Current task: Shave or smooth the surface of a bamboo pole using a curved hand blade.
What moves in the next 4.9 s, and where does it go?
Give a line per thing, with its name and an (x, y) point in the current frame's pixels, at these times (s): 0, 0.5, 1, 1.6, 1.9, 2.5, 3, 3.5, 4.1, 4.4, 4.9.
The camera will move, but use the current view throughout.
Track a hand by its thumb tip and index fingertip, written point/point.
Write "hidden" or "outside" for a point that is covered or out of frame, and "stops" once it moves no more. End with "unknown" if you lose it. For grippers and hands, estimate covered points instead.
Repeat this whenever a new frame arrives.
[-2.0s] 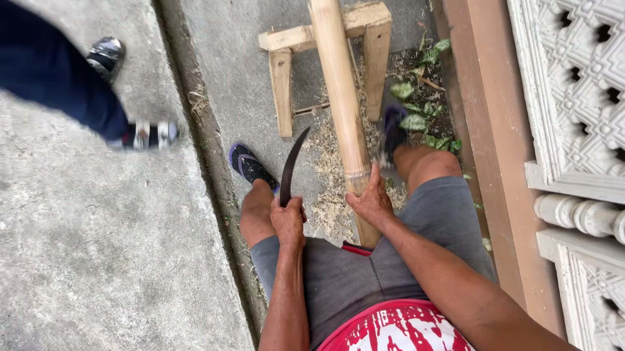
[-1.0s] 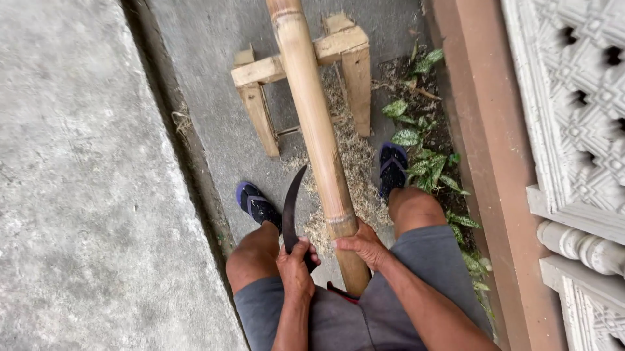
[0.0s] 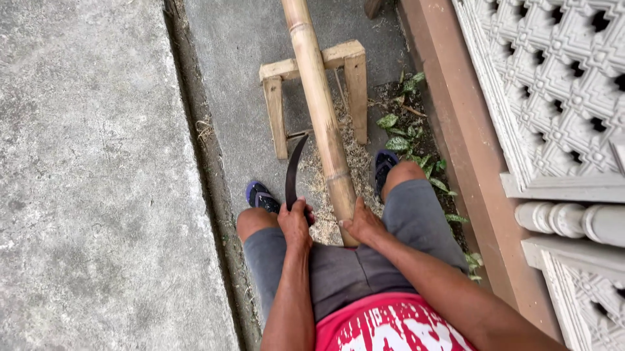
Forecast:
curved dark hand blade: (291, 177) (304, 176) (316, 172) (328, 179) (334, 171) (320, 121) (327, 154) (333, 170) (323, 148) (330, 173) (318, 130)
left hand: (301, 200)/(303, 202) (309, 196)/(310, 197) (317, 195)/(318, 200) (319, 197)/(317, 203) (320, 183)/(318, 183) (307, 125)/(303, 129) (314, 155)/(308, 166) (320, 177)/(317, 176) (309, 152)/(307, 161) (319, 173)/(315, 182) (303, 137)/(300, 141)
right hand: (343, 222)/(363, 194) (344, 212)/(362, 188) (341, 217)/(357, 189) (355, 194)/(359, 180) (360, 163)/(349, 149) (351, 118)/(342, 110) (360, 149)/(348, 145) (361, 158)/(353, 155) (356, 137)/(346, 138) (362, 163)/(354, 160) (349, 122)/(342, 122)

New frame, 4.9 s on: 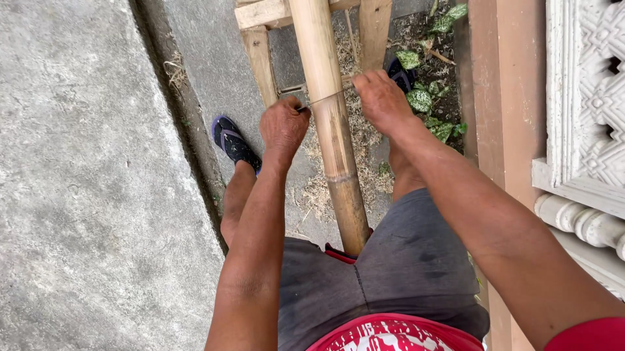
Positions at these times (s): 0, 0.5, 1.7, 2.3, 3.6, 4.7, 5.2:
curved dark hand blade: (325, 98) (338, 153) (333, 161) (325, 136) (326, 123) (331, 105) (337, 159)
left hand: (304, 108)/(301, 112) (318, 156)/(313, 168) (312, 169)/(307, 172) (308, 140)/(299, 150) (307, 131)/(305, 130) (308, 122)/(309, 124) (313, 162)/(314, 169)
right hand: (368, 88)/(359, 88) (375, 141)/(369, 136) (368, 154)/(363, 152) (365, 123)/(358, 120) (366, 106)/(357, 102) (360, 97)/(350, 95) (377, 142)/(367, 139)

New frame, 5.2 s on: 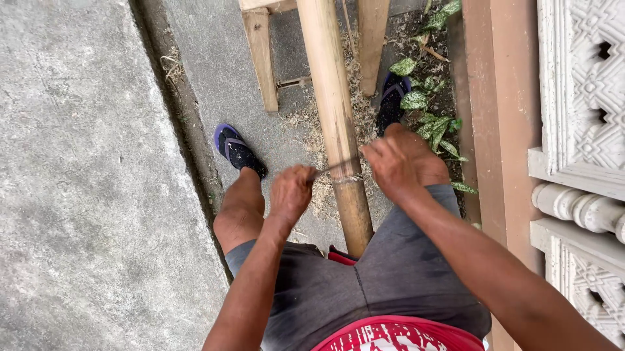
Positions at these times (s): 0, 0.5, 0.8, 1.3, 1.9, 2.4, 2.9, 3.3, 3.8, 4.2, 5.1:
curved dark hand blade: (335, 166) (324, 121) (333, 159) (325, 139) (331, 184) (321, 129) (326, 174) (328, 137) (328, 147) (333, 165) (334, 162)
left hand: (312, 168)/(312, 175) (306, 132)/(303, 130) (315, 168)/(313, 164) (308, 151)/(306, 148) (318, 194)/(314, 187) (302, 140)/(302, 140) (307, 181)/(308, 180) (302, 150)/(306, 149) (307, 154)/(310, 159) (306, 174)/(312, 172) (304, 175)/(312, 173)
right hand: (375, 148)/(365, 145) (367, 107)/(357, 103) (369, 149)/(364, 147) (367, 121)/(356, 119) (369, 169)/(364, 168) (350, 113)/(352, 116) (362, 162)/(357, 161) (359, 121)/(356, 130) (360, 132)/(359, 132) (375, 157)/(367, 164) (368, 157)/(363, 161)

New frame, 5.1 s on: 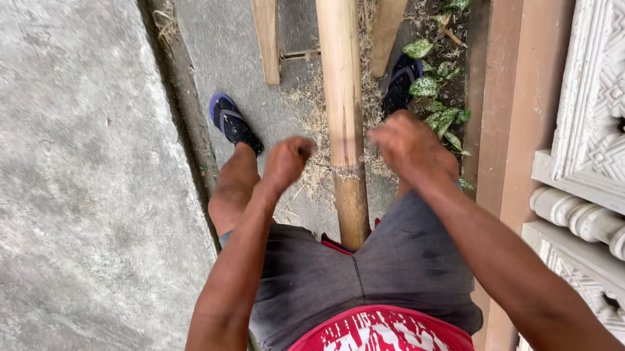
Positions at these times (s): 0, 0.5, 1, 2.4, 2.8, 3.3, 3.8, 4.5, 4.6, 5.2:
curved dark hand blade: (339, 142) (334, 126) (333, 102) (333, 169) (334, 111) (339, 167) (333, 116) (334, 130) (331, 109) (338, 169)
left hand: (306, 154)/(315, 152) (308, 132)/(311, 131) (308, 111)/(309, 110) (312, 170)/(317, 173) (309, 112)/(310, 117) (313, 168)/(319, 169) (310, 129)/(314, 124) (298, 138)/(312, 139) (307, 120)/(313, 115) (310, 169)/(315, 166)
right hand: (375, 141)/(370, 144) (369, 124)/(367, 121) (369, 90)/(368, 90) (372, 160)/(371, 159) (372, 91)/(369, 93) (380, 164)/(375, 162) (365, 105)/(367, 107) (370, 122)/(367, 130) (362, 100)/(361, 106) (366, 167)/(367, 169)

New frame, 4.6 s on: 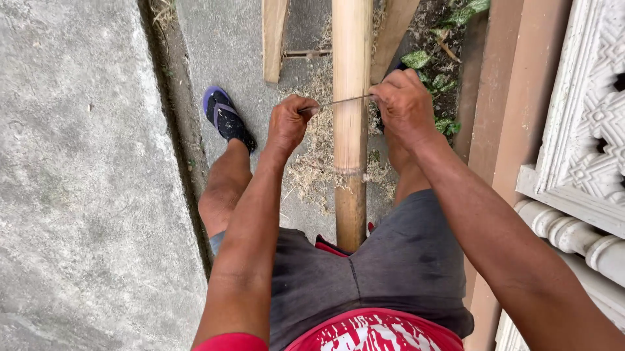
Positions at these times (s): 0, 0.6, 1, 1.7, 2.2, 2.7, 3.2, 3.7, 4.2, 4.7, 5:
curved dark hand blade: (340, 101) (342, 163) (342, 109) (343, 113) (345, 129) (351, 137) (353, 133) (346, 137) (349, 148) (350, 172) (343, 168)
left hand: (313, 112)/(319, 107) (313, 161)/(319, 159) (314, 112)/(319, 109) (312, 115)/(318, 112) (321, 135)/(323, 133) (336, 145)/(321, 147) (335, 143)/(322, 141) (334, 142)/(318, 149) (334, 153)/(321, 161) (331, 165)/(322, 171) (320, 154)/(322, 170)
right hand: (373, 95)/(372, 100) (371, 162)/(372, 164) (376, 97)/(377, 99) (384, 95)/(380, 94) (379, 120)/(382, 116) (381, 137)/(386, 140) (383, 145)/(386, 142) (378, 143)/(384, 145) (382, 142)/(386, 147) (390, 154)/(393, 154) (379, 159)/(381, 160)

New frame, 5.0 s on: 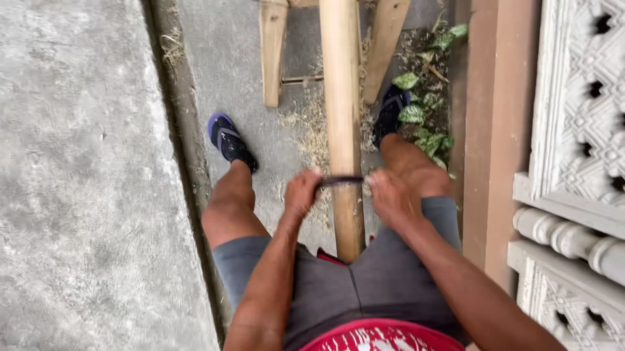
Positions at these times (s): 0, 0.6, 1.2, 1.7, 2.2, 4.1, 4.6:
curved dark hand blade: (339, 179) (341, 152) (345, 148) (350, 159) (352, 156) (256, 134) (261, 156)
bamboo pole: (342, 98) (342, 98) (342, 98) (342, 98) (342, 98) (341, 73) (340, 82)
left hand: (317, 167)/(320, 182) (320, 151)/(315, 164) (328, 149)/(311, 165) (339, 163)/(317, 165) (340, 161)/(319, 166) (245, 146)/(267, 154) (261, 171)/(272, 182)
right hand: (373, 169)/(374, 170) (370, 147)/(373, 151) (376, 146)/(380, 155) (382, 134)/(382, 133) (380, 151)/(380, 150) outside/(340, 1) (332, 154)/(326, 141)

